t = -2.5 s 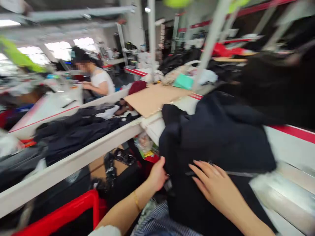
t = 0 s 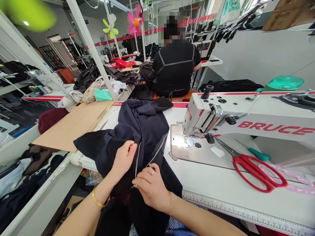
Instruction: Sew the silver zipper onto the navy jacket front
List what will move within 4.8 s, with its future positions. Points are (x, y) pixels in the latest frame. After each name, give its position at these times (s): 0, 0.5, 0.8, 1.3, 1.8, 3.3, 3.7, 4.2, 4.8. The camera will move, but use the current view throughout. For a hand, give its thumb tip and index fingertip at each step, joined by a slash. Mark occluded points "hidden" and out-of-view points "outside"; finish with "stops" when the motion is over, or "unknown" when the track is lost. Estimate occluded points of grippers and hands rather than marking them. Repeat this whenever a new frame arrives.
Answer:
navy hooded jacket with silver zipper: (135, 154) (131, 157) (134, 157) (135, 148) (135, 149) (135, 143) (127, 152) (127, 150) (133, 151)
left hand: (134, 147)/(135, 151) (128, 192)/(130, 176) (116, 210)/(129, 199) (152, 118)/(154, 115) (145, 96)/(143, 94) (147, 99)/(144, 100) (145, 136)/(142, 139) (144, 140)/(142, 145) (147, 125)/(145, 123)
right hand: (138, 184)/(134, 184) (144, 154)/(141, 157) (158, 115)/(156, 117) (147, 124)/(146, 125) (147, 123)/(145, 125) (148, 123)/(146, 123) (148, 121)/(147, 122) unknown

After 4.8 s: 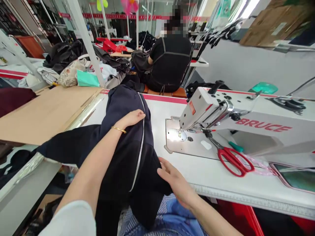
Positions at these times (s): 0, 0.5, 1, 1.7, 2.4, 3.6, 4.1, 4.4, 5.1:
navy hooded jacket with silver zipper: (129, 144) (127, 142) (147, 157) (146, 159) (145, 163) (149, 185) (153, 183) (156, 189) (167, 182)
left hand: (144, 117)/(142, 115) (108, 175)/(103, 174) unknown
right hand: (157, 169)/(154, 158) (154, 194)/(148, 185) (236, 183)/(235, 182) (161, 165)/(159, 157) (170, 172)/(161, 165) (190, 202)/(178, 190) (192, 195)/(185, 185) (179, 175)/(181, 160) (175, 159)/(169, 156)

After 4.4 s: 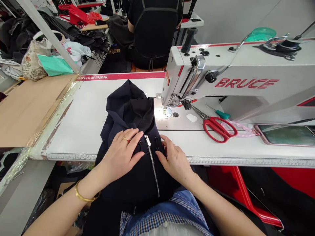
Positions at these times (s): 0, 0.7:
navy hooded jacket with silver zipper: (134, 167) (145, 160)
left hand: (140, 150)/(141, 132) (141, 142)/(136, 142)
right hand: (160, 151)/(161, 137) (154, 137)/(148, 135)

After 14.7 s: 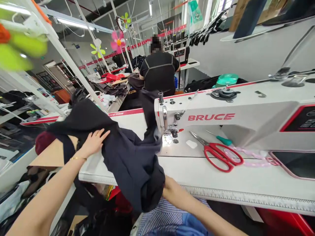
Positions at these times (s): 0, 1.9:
navy hooded jacket with silver zipper: (128, 151) (129, 160)
left hand: (100, 140)/(108, 132) (109, 143)/(111, 135)
right hand: (156, 185)/(150, 175) (163, 202)/(149, 182)

